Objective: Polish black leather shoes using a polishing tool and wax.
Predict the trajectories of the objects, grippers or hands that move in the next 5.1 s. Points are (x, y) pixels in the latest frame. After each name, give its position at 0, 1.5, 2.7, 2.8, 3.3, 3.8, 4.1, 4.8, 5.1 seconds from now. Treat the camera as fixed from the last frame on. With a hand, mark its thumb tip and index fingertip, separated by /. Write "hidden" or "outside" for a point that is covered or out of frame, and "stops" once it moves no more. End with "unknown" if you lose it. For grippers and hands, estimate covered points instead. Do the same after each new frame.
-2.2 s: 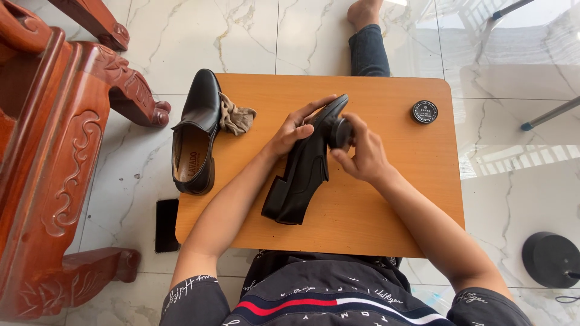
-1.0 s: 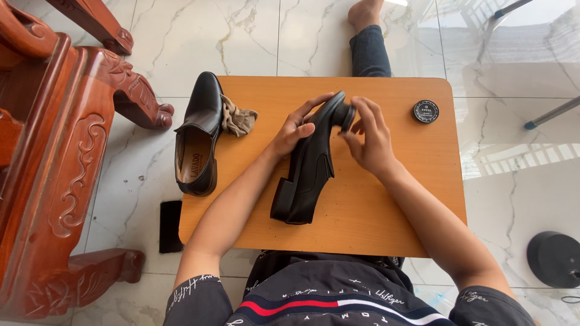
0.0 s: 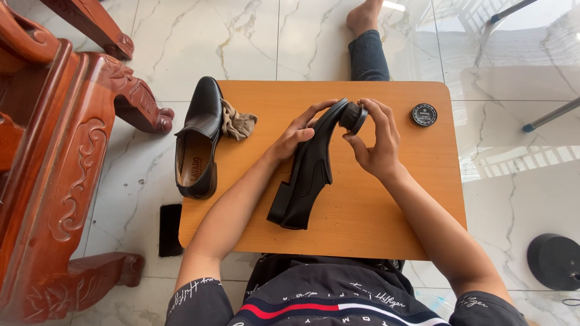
black shoe polishing brush: (353, 118) (341, 128) (339, 135) (332, 158) (337, 135) (328, 152) (329, 152) (333, 142) (336, 142)
right hand: (341, 132)/(366, 98) (334, 147)/(352, 108) (339, 152)/(345, 115) (332, 175)/(333, 129) (337, 153)/(341, 113) (327, 168)/(329, 122) (330, 170)/(331, 124) (329, 160)/(333, 120) (336, 158)/(338, 116)

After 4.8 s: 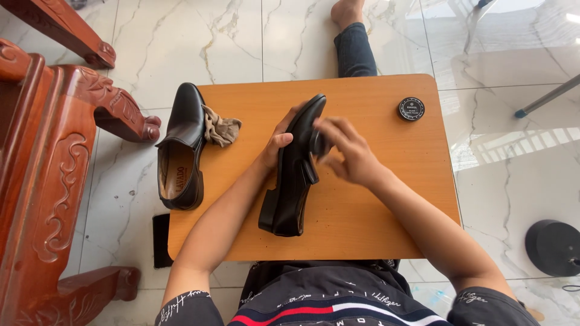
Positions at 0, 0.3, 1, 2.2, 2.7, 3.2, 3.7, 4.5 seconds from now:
black shoe polishing brush: (318, 142) (321, 142) (339, 110) (329, 115) (316, 129) (307, 147) (313, 134) (331, 116)
left hand: (289, 134)/(310, 100) (294, 137)/(316, 95) (282, 134)/(311, 111) (284, 131)/(303, 112) (285, 132)/(302, 104) (286, 125)/(304, 101) (285, 127)/(305, 106) (295, 120)/(311, 112)
right hand: (316, 161)/(316, 120) (321, 159)/(321, 116) (334, 124)/(345, 91) (330, 126)/(333, 99) (317, 144)/(319, 112) (307, 160)/(310, 124) (309, 151)/(316, 114) (326, 127)/(337, 92)

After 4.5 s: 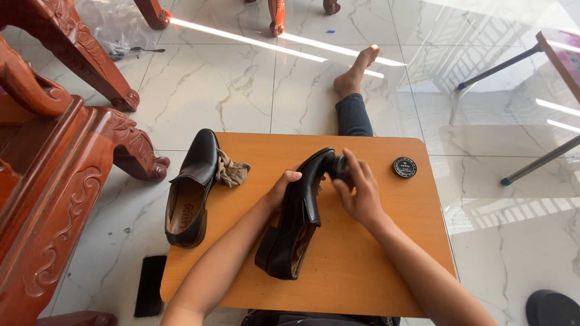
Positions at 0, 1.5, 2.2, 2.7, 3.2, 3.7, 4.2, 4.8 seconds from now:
black leather loafer: (295, 214) (304, 210) (301, 208) (302, 206) stops
left hand: (306, 169)/(320, 163) (315, 186)/(321, 166) (319, 181)/(322, 167) (311, 183)/(315, 169) (310, 183)/(314, 169) (311, 181)/(315, 168) (315, 181)/(317, 168) (309, 179)/(312, 167)
right hand: (335, 178)/(346, 149) (339, 175)/(350, 147) (340, 176)/(354, 150) (326, 190)/(338, 159) (326, 183)/(340, 156) (331, 180)/(345, 155) (328, 184)/(340, 157) (329, 184)/(340, 157)

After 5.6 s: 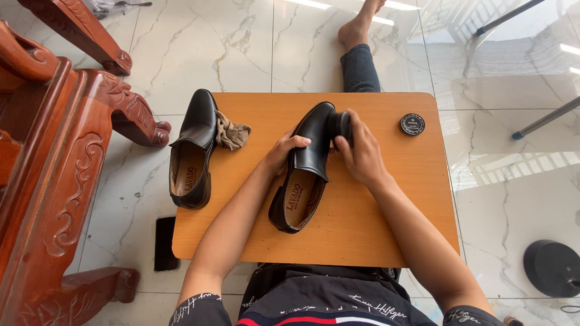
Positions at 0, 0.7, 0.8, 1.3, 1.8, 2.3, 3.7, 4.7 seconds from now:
black leather loafer: (304, 168) (304, 166) (302, 168) (301, 177) stops
black shoe polishing brush: (342, 128) (338, 130) (327, 143) (344, 127) (334, 138) (339, 135) (341, 127) (339, 126)
left hand: (314, 141)/(317, 127) (315, 140)/(316, 125) (312, 142)/(316, 126) (310, 148)/(320, 105) (313, 149)/(320, 121) (310, 149)/(322, 122) stops
right hand: (335, 139)/(348, 110) (330, 142)/(343, 114) (319, 157)/(329, 122) (344, 136)/(348, 109) (324, 150)/(336, 119) (324, 148)/(341, 119) (334, 140)/(347, 109) (335, 138)/(350, 107)

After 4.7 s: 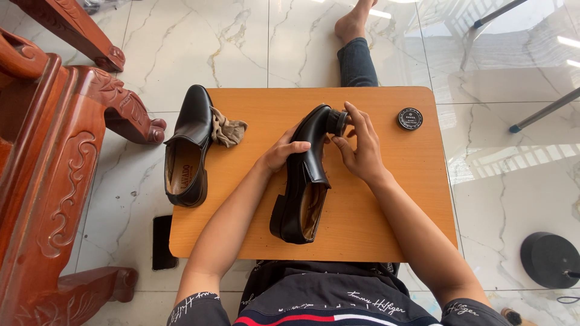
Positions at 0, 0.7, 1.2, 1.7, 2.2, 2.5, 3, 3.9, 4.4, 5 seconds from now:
black leather loafer: (303, 175) (302, 175) (302, 176) (304, 176) (306, 176) (302, 181) (302, 177) (301, 187) (301, 189) (304, 191)
black shoe polishing brush: (337, 122) (341, 122) (341, 123) (344, 122) (344, 117) (342, 122) (337, 121) (346, 116) (351, 115) (353, 126)
left hand: (311, 147)/(322, 121) (314, 146)/(325, 117) (313, 147)/(324, 117) (314, 148)/(326, 119) (316, 145)/(327, 122) (314, 150)/(324, 125) (307, 147)/(318, 124) (316, 162)/(337, 129) (318, 164)/(338, 130) (319, 149)/(337, 128)
right hand: (334, 134)/(349, 102) (336, 135)/(351, 103) (335, 134)/(354, 103) (337, 134)/(357, 103) (340, 129)/(358, 101) (334, 135)/(355, 104) (339, 134)/(346, 108) (358, 129)/(351, 102) (375, 113)/(344, 115) (366, 129)/(351, 107)

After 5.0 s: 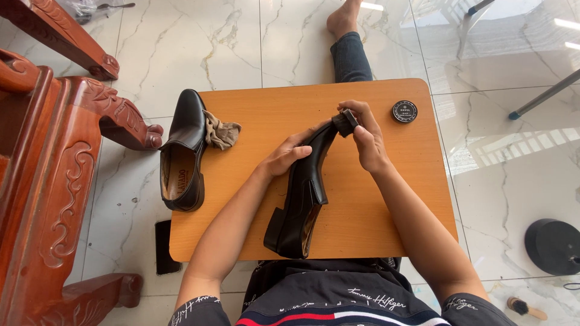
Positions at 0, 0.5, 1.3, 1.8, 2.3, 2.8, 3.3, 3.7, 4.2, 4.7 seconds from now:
black leather loafer: (300, 190) (300, 190) (301, 189) (299, 187) (294, 179) (290, 178) (294, 173) stops
black shoe polishing brush: (345, 122) (343, 122) (340, 122) (342, 121) (330, 122) (327, 131) (325, 137) stops
left hand: (312, 147)/(330, 125) (313, 149)/(330, 119) (310, 148)/(325, 118) (309, 140)/(327, 120) (313, 145)/(318, 128) (302, 147)/(311, 133) (296, 140)/(303, 129) stops
right hand: (358, 124)/(342, 103) (348, 127)/(341, 102) (343, 126)/(339, 105) (346, 126)/(345, 102) (330, 130)/(337, 103) (330, 134)/(333, 113) (325, 137)/(330, 120) (324, 135)/(329, 122) (325, 140)/(325, 128) (320, 140)/(328, 118)

